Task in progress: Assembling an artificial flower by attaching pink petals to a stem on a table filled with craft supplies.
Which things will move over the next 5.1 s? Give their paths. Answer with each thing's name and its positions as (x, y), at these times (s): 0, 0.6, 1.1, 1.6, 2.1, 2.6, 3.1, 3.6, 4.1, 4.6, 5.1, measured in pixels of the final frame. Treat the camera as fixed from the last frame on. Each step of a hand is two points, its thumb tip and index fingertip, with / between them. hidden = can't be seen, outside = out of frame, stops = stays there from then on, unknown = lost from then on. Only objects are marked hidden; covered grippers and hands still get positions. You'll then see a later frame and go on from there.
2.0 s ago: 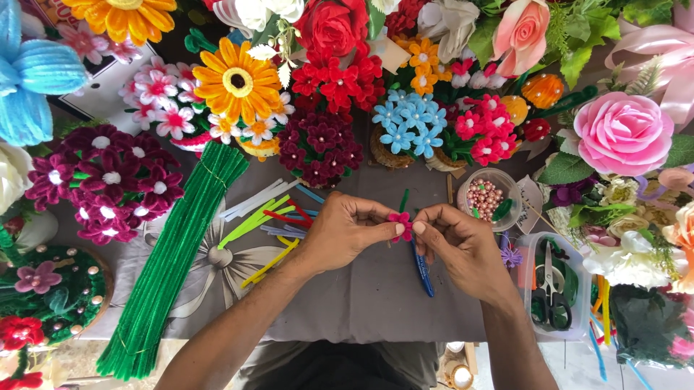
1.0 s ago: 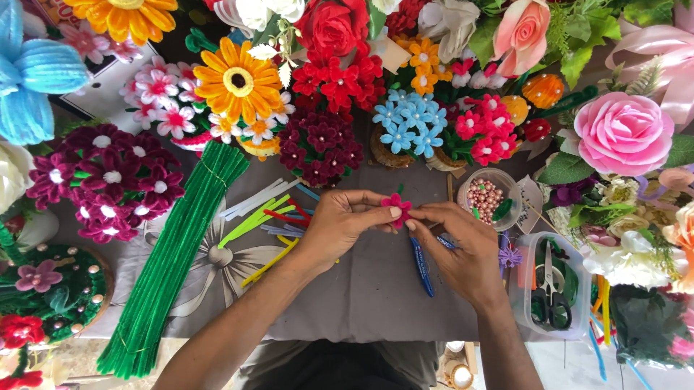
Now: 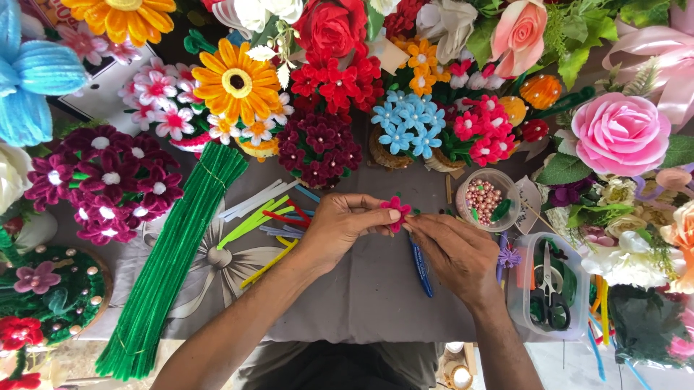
right hand: (412, 226)/(405, 218) (416, 224)/(413, 219) (413, 222)/(410, 225) (413, 228)/(407, 232) (411, 224)/(409, 210) (414, 224)/(403, 217) (418, 223)/(415, 217) (415, 220)/(412, 224) (414, 220)/(412, 222) (411, 220)/(407, 208) (415, 225)/(406, 217)

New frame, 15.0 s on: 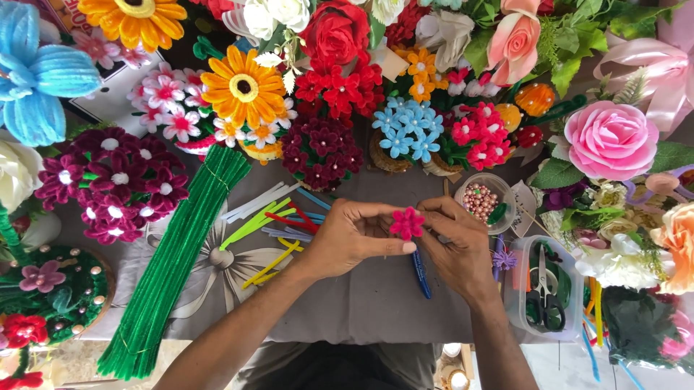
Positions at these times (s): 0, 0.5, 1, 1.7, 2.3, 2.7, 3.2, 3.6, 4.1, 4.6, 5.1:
small pink pipe-cleaner flower with green stem: (407, 223) (407, 218) (402, 218) (401, 223) (397, 223) (398, 221) (398, 220) (397, 212) (398, 219) (393, 208) (395, 214)
left hand: (416, 249)/(415, 214) (414, 238)/(410, 207) (413, 227)/(411, 212) (401, 227)/(403, 213) (403, 229)/(404, 214) (401, 227)/(404, 217) (400, 225)/(403, 215) (401, 216)/(403, 205) (404, 221)/(406, 211) (399, 209)/(400, 198) (402, 225)/(400, 211)
right hand: (409, 220)/(405, 214) (405, 220)/(409, 220) (402, 215)/(405, 219) (411, 218)/(403, 206) (408, 223)/(406, 218) (406, 213)/(405, 219) (405, 211)/(404, 221) (415, 211)/(412, 210) (412, 209)/(409, 223) (408, 205)/(406, 212) (409, 212)/(406, 215)

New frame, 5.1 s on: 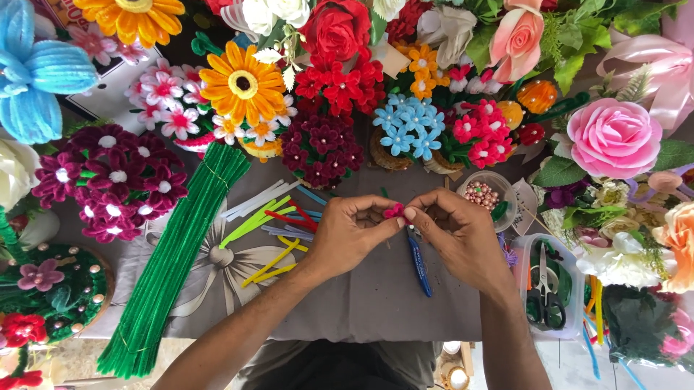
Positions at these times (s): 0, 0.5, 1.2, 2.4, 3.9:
small pink pipe-cleaner flower with green stem: (395, 212) (390, 212) (395, 209) (396, 212) (411, 217)
left hand: (402, 223)/(400, 210) (396, 218)/(399, 207) (399, 216)/(399, 205) (397, 218)/(399, 207) (416, 242)/(415, 208)

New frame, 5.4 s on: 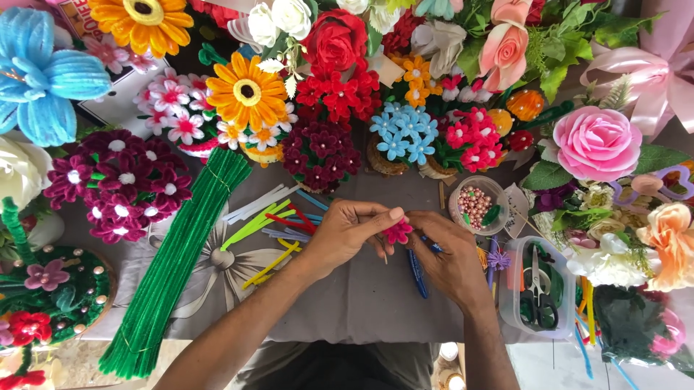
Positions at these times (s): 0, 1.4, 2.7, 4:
small pink pipe-cleaner flower with green stem: (397, 230) (399, 206) stops
left hand: (402, 216)/(407, 222) (406, 224)/(397, 193) (397, 217)/(401, 208) (398, 211)/(400, 210)
right hand: (405, 230)/(397, 223) (407, 226)/(403, 225) (409, 222)/(403, 211) (412, 223)/(406, 211)

